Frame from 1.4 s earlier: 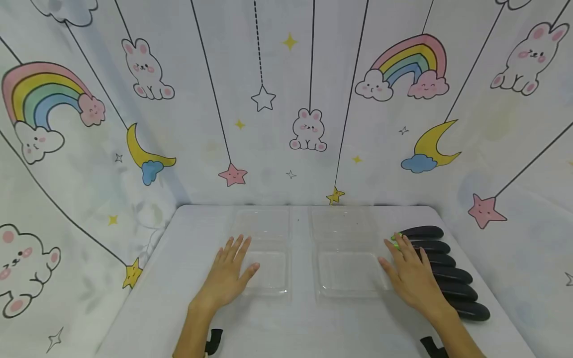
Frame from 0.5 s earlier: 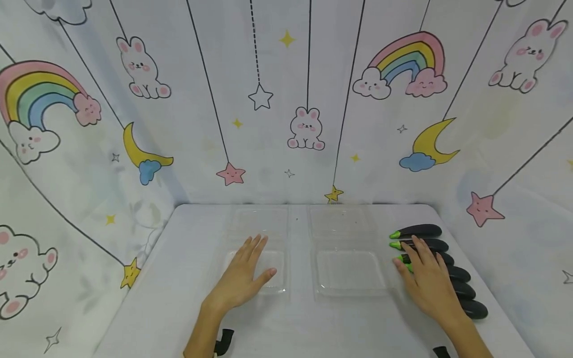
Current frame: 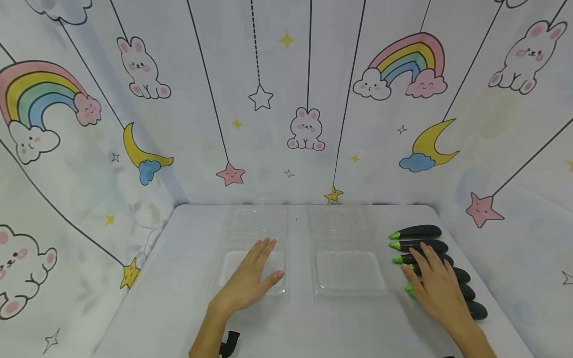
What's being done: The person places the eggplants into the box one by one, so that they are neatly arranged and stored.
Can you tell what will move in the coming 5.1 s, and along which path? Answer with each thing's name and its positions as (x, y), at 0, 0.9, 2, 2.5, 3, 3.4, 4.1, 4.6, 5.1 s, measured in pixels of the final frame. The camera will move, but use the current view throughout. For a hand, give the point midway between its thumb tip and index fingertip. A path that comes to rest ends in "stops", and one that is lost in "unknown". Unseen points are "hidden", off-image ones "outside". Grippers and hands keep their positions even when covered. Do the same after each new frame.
dark purple eggplant with green stem: (473, 309) (473, 309) (473, 309) (473, 309) (473, 309) (454, 310) stops
left hand: (280, 257) (301, 263) (308, 265) (311, 271) (318, 278) stops
right hand: (411, 259) (425, 267) (446, 277) (451, 283) (456, 296) (459, 303) (459, 309) stops

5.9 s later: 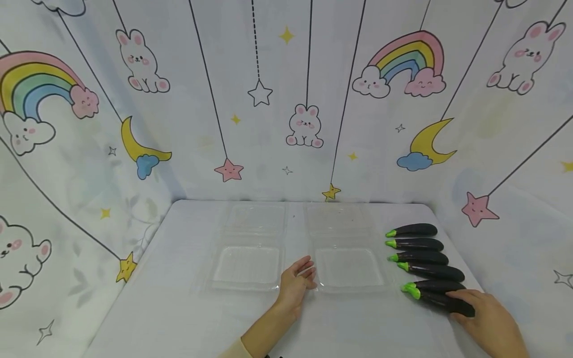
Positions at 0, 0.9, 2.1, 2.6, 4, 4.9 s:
dark purple eggplant with green stem: (441, 300) (440, 294) (410, 262) (394, 255) (362, 247) (348, 248)
right hand: (453, 310) (455, 303) (421, 266) (406, 258) (375, 250) (359, 249)

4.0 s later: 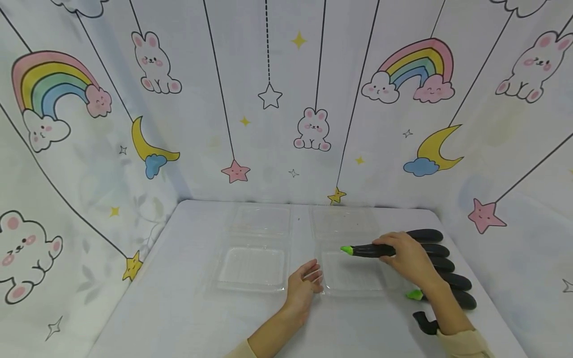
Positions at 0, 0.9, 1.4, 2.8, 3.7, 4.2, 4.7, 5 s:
dark purple eggplant with green stem: (369, 251) (354, 252) stops
right hand: (381, 254) (365, 253) (361, 255) (389, 254) (425, 270) (434, 285) (443, 299) (449, 302)

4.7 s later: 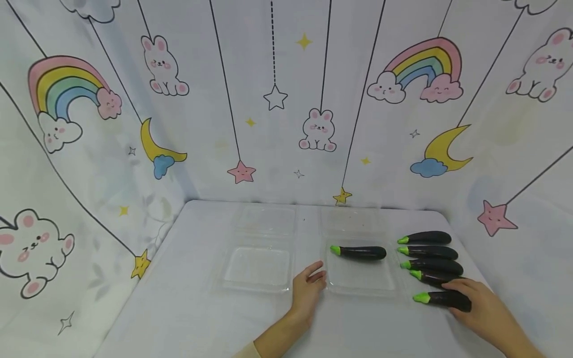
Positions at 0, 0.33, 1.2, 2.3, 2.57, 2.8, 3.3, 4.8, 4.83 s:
dark purple eggplant with green stem: (445, 299) (445, 300) (445, 301) (440, 282) (433, 277) (427, 271) (413, 264) (365, 261) (365, 261)
right hand: (451, 303) (457, 306) (458, 304) (454, 288) (446, 282) (440, 277) (424, 268) (376, 263) (376, 263)

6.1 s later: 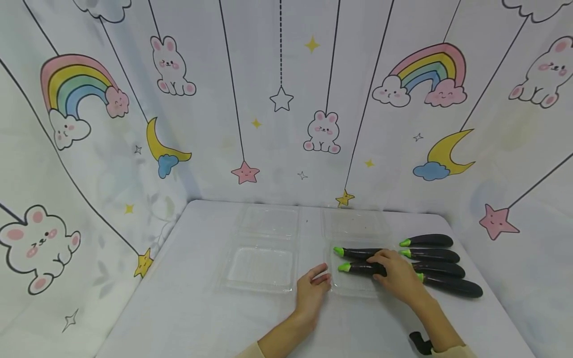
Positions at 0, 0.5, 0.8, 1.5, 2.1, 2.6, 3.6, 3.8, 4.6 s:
dark purple eggplant with green stem: (450, 284) (450, 284) (450, 284) (450, 284) (450, 284) (450, 284) (435, 277) stops
right hand: (374, 271) (375, 269) (378, 266) (400, 265) (419, 273) (434, 279) (447, 284) stops

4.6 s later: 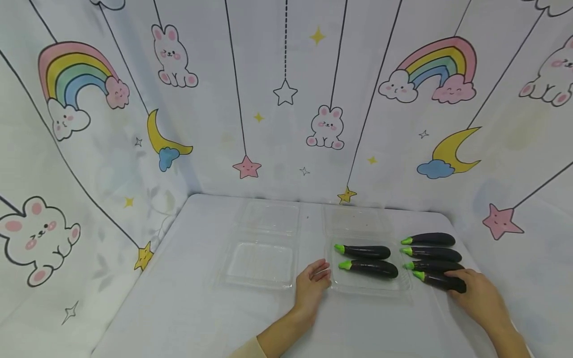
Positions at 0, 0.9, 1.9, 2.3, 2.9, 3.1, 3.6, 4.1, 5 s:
dark purple eggplant with green stem: (442, 280) (445, 280) (446, 271) (447, 269) (446, 269) (446, 267) (439, 266) (426, 265) (397, 270)
right hand: (452, 286) (456, 286) (455, 274) (453, 273) (449, 269) (446, 268) (439, 266) (427, 263) (400, 266)

